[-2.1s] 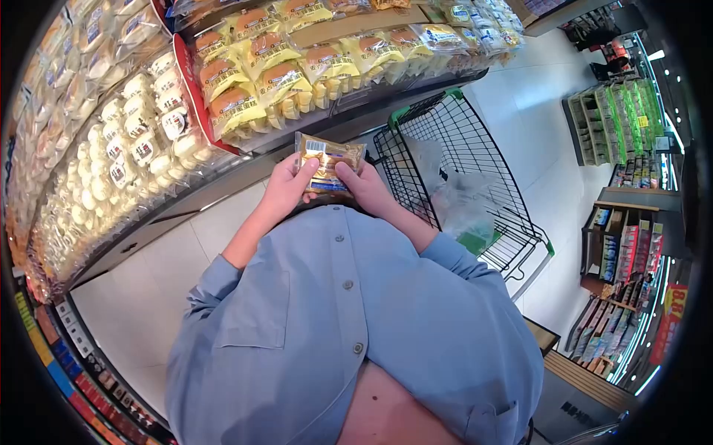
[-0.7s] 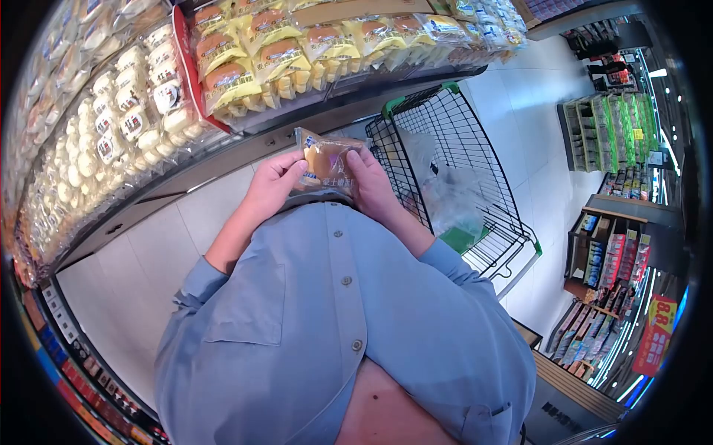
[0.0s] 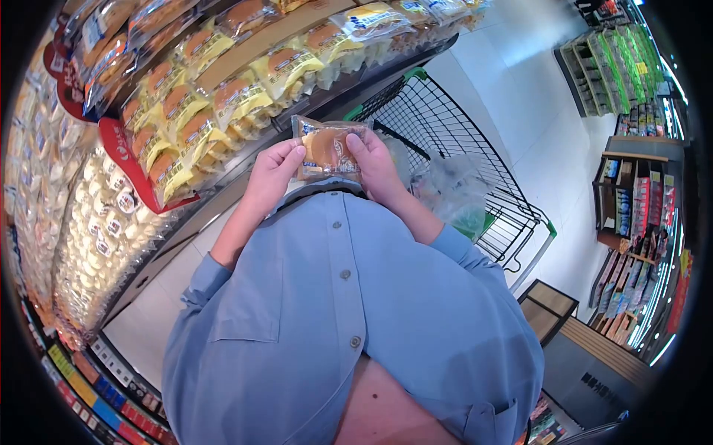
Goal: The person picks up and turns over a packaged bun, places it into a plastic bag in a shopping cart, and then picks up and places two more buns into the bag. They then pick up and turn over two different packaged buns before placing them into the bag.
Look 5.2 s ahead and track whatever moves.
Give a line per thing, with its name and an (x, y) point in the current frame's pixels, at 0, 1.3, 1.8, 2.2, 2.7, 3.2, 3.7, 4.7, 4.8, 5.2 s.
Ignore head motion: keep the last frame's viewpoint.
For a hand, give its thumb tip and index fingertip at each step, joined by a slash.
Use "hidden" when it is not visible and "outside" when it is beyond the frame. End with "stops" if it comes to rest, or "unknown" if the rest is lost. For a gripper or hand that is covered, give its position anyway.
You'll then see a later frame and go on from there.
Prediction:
brown bun in clear printed wrapper: (329, 149) (260, 28) (267, 37) stops
small clear plastic bag: (396, 159) (396, 159) (385, 147) (388, 149) (385, 153) (384, 152) (381, 155) (372, 141) (388, 154) (388, 154)
left hand: (303, 147)/(315, 147) (256, 43)/(234, 31) (360, 70)/(359, 54) (405, 160)/(399, 158) (391, 163)/(383, 161) (394, 165)/(384, 159) (417, 157)/(418, 153) (383, 132)/(375, 117) (391, 133)/(381, 124) (392, 137)/(392, 135)
right hand: (351, 136)/(338, 131) (373, 166)/(375, 158) (399, 170)/(394, 175) (381, 162)/(379, 149) (383, 166)/(383, 151) (383, 158)/(397, 140) (387, 157)/(386, 153) (392, 157)/(403, 139) (398, 162)/(411, 136) (401, 152)/(410, 128)

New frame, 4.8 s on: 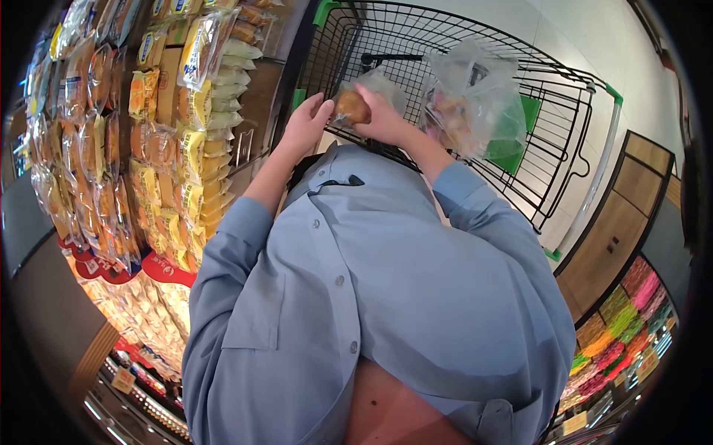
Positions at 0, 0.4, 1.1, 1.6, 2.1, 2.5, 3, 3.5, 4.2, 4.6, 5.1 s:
round brown bun in clear wrapper: (351, 106) (311, 132) (324, 278) (289, 250) (240, 197) (227, 159) (224, 116) (164, 92) stops
small clear plastic bag: (377, 91) (377, 91) (377, 91) (377, 91) (377, 91) (377, 91) (377, 91) (363, 101) stops
left hand: (328, 104)/(319, 98) (302, 137)/(309, 126) (295, 280)/(307, 271) (280, 275)/(286, 264) (207, 222)/(223, 216) (191, 183)/(203, 171) (228, 147)/(186, 109) (173, 104)/(140, 88) (291, 137)/(282, 105) (357, 141)/(354, 118) (341, 123)/(334, 109)
right hand: (357, 128)/(357, 86) (322, 144)/(328, 97) (309, 277)/(309, 276) (282, 242)/(279, 242) (240, 180)/(238, 183) (229, 135)/(217, 134) (245, 106)/(233, 104) (348, 102)/(346, 100) (377, 124)/(375, 107) (359, 110)/(354, 98) (365, 108)/(355, 100)

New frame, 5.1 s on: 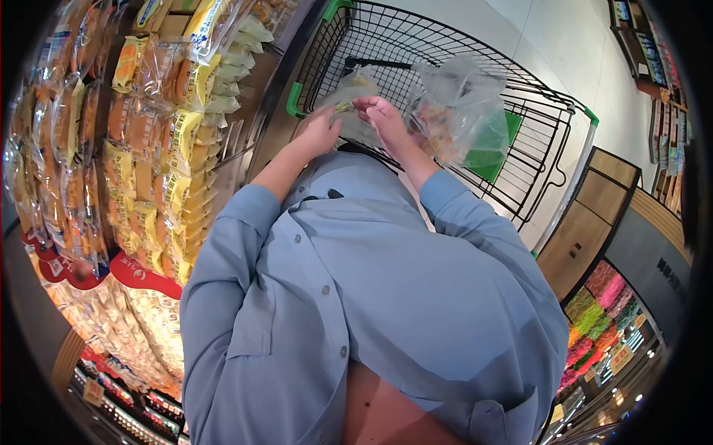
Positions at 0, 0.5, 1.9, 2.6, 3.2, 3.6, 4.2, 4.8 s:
bun in yellow wrapper: hidden hidden (352, 100) (234, 195) (214, 236) (204, 256) (170, 280) (174, 282)
left hand: (341, 122)/(334, 107) (366, 142)/(373, 119) (338, 120)/(321, 112) (237, 203)/(229, 177) (210, 266)/(212, 236) (197, 264)/(195, 239) (162, 288)/(162, 268) (163, 296)/(165, 275)
right hand: (369, 109)/(358, 100) (359, 115)/(355, 110) (363, 101)/(367, 98) (228, 173)/(218, 164) (207, 200)/(219, 200) (192, 225)/(198, 227) (182, 257)/(186, 250) (189, 267)/(193, 263)

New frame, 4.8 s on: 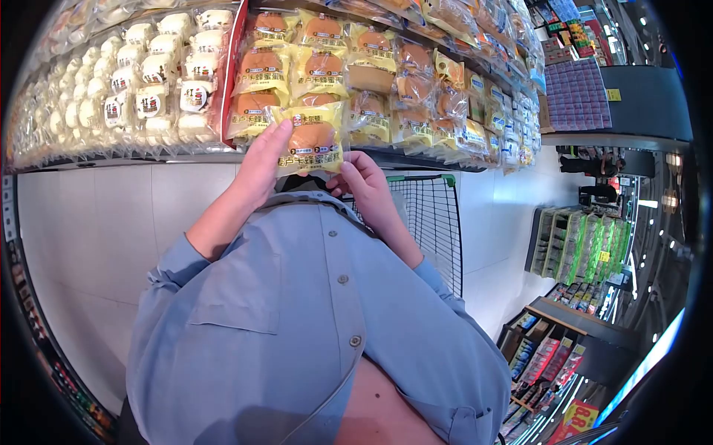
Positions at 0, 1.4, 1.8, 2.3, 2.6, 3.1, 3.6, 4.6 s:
bun in yellow wrapper: (310, 138) (377, 81) (381, 81) (385, 81) (382, 84) (373, 80) stops
black wire shopping cart with green trim: (421, 239) (421, 239) (421, 239) (421, 239) (422, 262) (433, 261) (438, 258) (432, 252)
left hand: (286, 118)/(307, 120) (358, 113)/(346, 82) (379, 116)/(394, 85) (378, 102)/(404, 62) (376, 98)/(408, 69) (394, 151)/(425, 119) (357, 145)/(376, 120) (326, 137)/(343, 113)
right hand: (343, 162)/(335, 162) (404, 96)/(400, 93) (415, 137)/(416, 132) (383, 231)/(400, 226) (379, 236)/(395, 231) (388, 229)/(399, 226) (397, 225)/(403, 223) (399, 228)/(401, 230)

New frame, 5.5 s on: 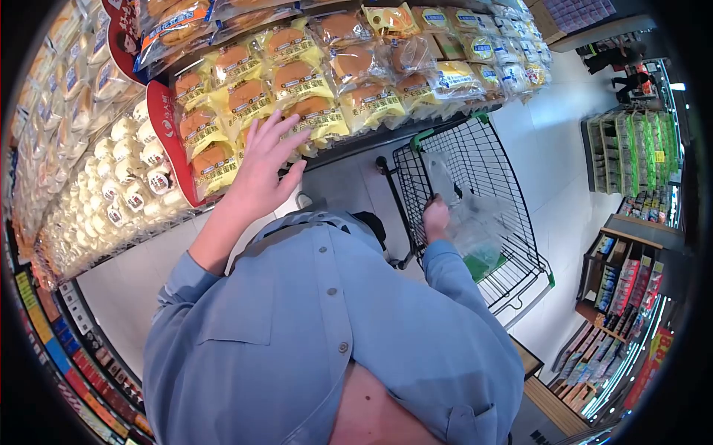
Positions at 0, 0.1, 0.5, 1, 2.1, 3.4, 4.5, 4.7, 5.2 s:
small cake packet with blue label: hidden hidden hidden hidden hidden hidden (463, 172) (468, 169) (431, 116)
small clear plastic bag: (441, 178) (441, 178) (441, 178) (441, 178) (455, 159) (448, 157) (446, 174) stops
black wire shopping cart with green trim: (470, 217) (470, 217) (470, 209) (471, 215) (483, 205) stops
right hand: (431, 198)/(433, 200) (433, 197)/(434, 198) (433, 193)/(434, 195) (435, 193)/(436, 195) (435, 166)/(431, 166) (432, 160)/(432, 159) (465, 178)/(469, 175) (482, 181)/(482, 177) (443, 147)/(432, 132)

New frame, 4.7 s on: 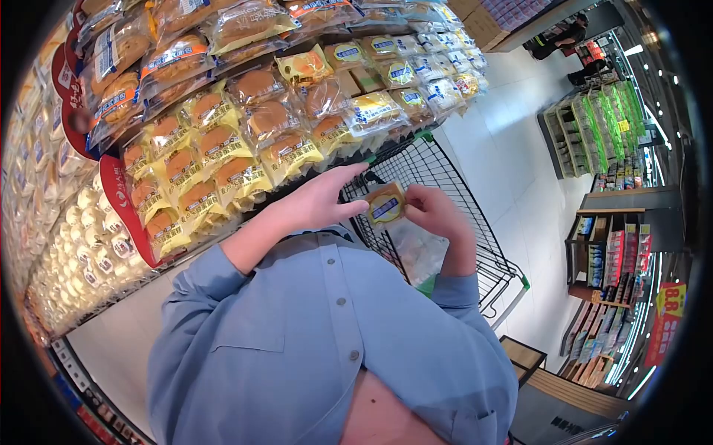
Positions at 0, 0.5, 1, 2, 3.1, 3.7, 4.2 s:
small cake packet with blue label: (384, 205) (320, 169) (324, 176) (372, 80) (375, 79) hidden hidden
black wire shopping cart with green trim: (435, 228) (435, 228) (435, 228) (435, 228) (435, 228) (425, 239) (415, 266)
left hand: (363, 204)/(365, 165) (316, 168)/(318, 153) (325, 191)/(325, 178) (366, 116)/(349, 92) (396, 192)/(396, 175) (245, 289)/(236, 282) (237, 327)/(234, 321)
right hand: (409, 212)/(409, 207) (352, 190)/(343, 176) (353, 166)/(339, 173) (391, 86)/(389, 75) (370, 215)/(370, 201) (371, 235)/(387, 213) (380, 276)/(384, 270)

